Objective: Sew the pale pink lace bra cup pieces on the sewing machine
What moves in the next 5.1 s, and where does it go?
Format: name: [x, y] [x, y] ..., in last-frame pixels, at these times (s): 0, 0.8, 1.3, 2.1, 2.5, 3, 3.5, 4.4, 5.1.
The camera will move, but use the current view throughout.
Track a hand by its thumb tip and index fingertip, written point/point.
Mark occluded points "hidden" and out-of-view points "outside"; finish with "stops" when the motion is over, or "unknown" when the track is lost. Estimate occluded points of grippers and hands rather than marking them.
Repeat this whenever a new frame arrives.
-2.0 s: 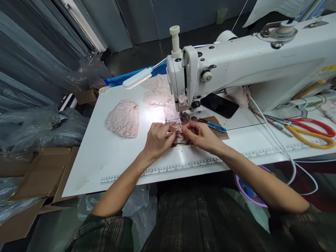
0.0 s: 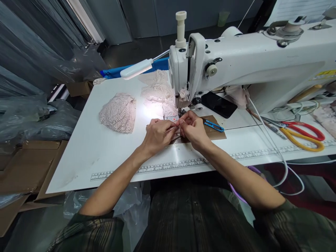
pale pink lace bra cup piece: [177, 131] [174, 132] [170, 164] [166, 146] stops
left hand: [177, 128]/[177, 130] [176, 133]/[174, 137] [180, 149]/[179, 152] [161, 130]/[161, 134] [180, 133]/[179, 135] [180, 134]/[178, 141] [178, 132]/[180, 133] [176, 128]/[176, 130] [175, 131]/[178, 131]
right hand: [178, 119]/[181, 120] [184, 134]/[180, 128] [178, 153]/[172, 149] [181, 146]/[188, 149] [188, 133]/[187, 136] [191, 132]/[185, 132] [181, 128]/[182, 132] stops

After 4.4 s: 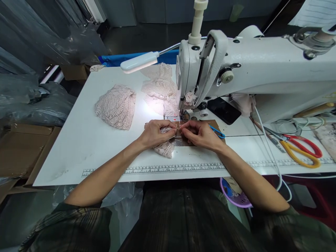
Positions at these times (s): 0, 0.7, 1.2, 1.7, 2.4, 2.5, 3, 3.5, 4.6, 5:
pale pink lace bra cup piece: [166, 146] [166, 147] [166, 147] [167, 146] [165, 148] [164, 145] [166, 144] [167, 144] [166, 144] [163, 139]
left hand: [176, 131]/[176, 132] [176, 133]/[178, 133] [173, 133]/[175, 134] [178, 132]/[180, 127] [177, 138]/[171, 142] [177, 132]/[175, 133] [177, 133]/[173, 120] [178, 135]/[175, 122] [175, 133]/[173, 116] [166, 123]/[166, 125]
right hand: [182, 131]/[180, 133] [179, 131]/[182, 135] [181, 130]/[182, 130] [178, 129]/[181, 130] [196, 140]/[194, 137] [202, 131]/[203, 128] [177, 134]/[174, 131] [177, 123]/[179, 127] [174, 120]/[180, 126] [175, 135]/[181, 143]

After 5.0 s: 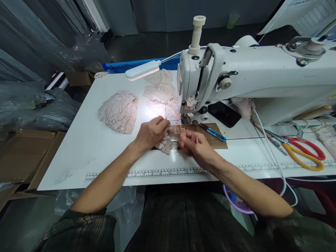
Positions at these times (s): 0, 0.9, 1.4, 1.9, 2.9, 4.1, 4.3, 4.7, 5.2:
pale pink lace bra cup piece: [165, 142] [178, 143] [168, 128] [167, 132] [173, 136] [170, 136] [169, 134] stops
left hand: [168, 127]/[168, 128] [179, 141]/[178, 137] [170, 123]/[170, 115] [173, 114]/[173, 116] [180, 136]/[181, 136] [182, 143]/[181, 143] [181, 142]/[179, 142] [180, 138]/[179, 138] [179, 138]/[179, 139]
right hand: [177, 139]/[184, 146] [196, 144]/[190, 139] [181, 153]/[176, 137] [182, 150]/[177, 136] [194, 137]/[183, 132] [190, 136]/[180, 130] [189, 135]/[180, 128] [191, 131]/[181, 125] [191, 132]/[181, 126]

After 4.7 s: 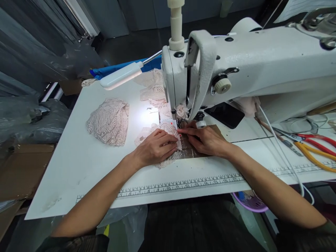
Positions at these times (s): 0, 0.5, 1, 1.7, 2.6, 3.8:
left hand: [177, 148]/[176, 148] [175, 147]/[176, 148] [176, 147]/[178, 147] [175, 149]/[180, 147] [175, 144]/[177, 136] [174, 140]/[180, 133]
right hand: [189, 137]/[178, 131] [189, 139]/[178, 132] [191, 134]/[181, 131] [192, 137]/[182, 133] [189, 148]/[177, 144] [188, 146]/[177, 141]

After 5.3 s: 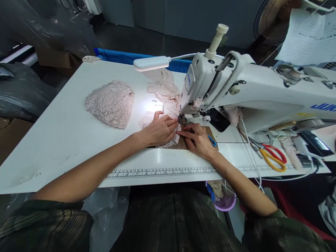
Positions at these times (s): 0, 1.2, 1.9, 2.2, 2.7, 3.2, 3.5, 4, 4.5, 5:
pale pink lace bra cup piece: [164, 132] [169, 129] [172, 126] [168, 126] [166, 125] [170, 123] [167, 123] [165, 122] [163, 122] [163, 120]
left hand: [176, 132]/[179, 127] [176, 124]/[178, 119] [178, 124]/[180, 125] [179, 130]/[181, 131] [179, 132]/[180, 133] [178, 131]/[180, 133] [178, 133]/[180, 134] [177, 138]/[181, 137] [178, 139]/[179, 136] [177, 138]/[180, 131]
right hand: [186, 137]/[176, 134] [193, 128]/[185, 126] [193, 126]/[187, 126] [188, 130]/[180, 125] [188, 131]/[180, 125] [192, 127]/[183, 124] [188, 132]/[179, 127] [188, 132]/[178, 128] [186, 133]/[178, 128] [185, 131]/[178, 124]

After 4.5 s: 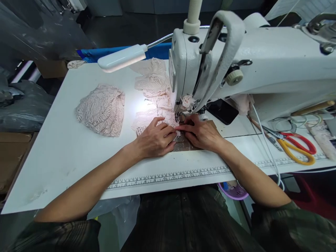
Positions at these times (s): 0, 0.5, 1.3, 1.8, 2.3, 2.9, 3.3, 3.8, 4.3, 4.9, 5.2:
pale pink lace bra cup piece: [158, 124] [156, 121] [154, 120] [153, 118] [153, 115] [153, 120] [155, 129] [154, 129] [154, 130] [155, 130] [158, 130]
left hand: [175, 141]/[177, 137] [174, 140]/[177, 132] [174, 136]/[174, 126] [174, 136]/[175, 122] [173, 133]/[174, 118] [161, 111]/[167, 113] [156, 115]/[159, 115] [150, 117]/[150, 122] [149, 119]/[149, 125] [151, 118]/[147, 125] [159, 118]/[161, 117]
right hand: [185, 133]/[176, 128] [183, 130]/[176, 123] [186, 131]/[178, 125] [190, 116]/[188, 122] [195, 117]/[194, 117] [196, 118]/[193, 120] [194, 122]/[188, 120] [192, 125]/[188, 125] [193, 123]/[189, 122] stops

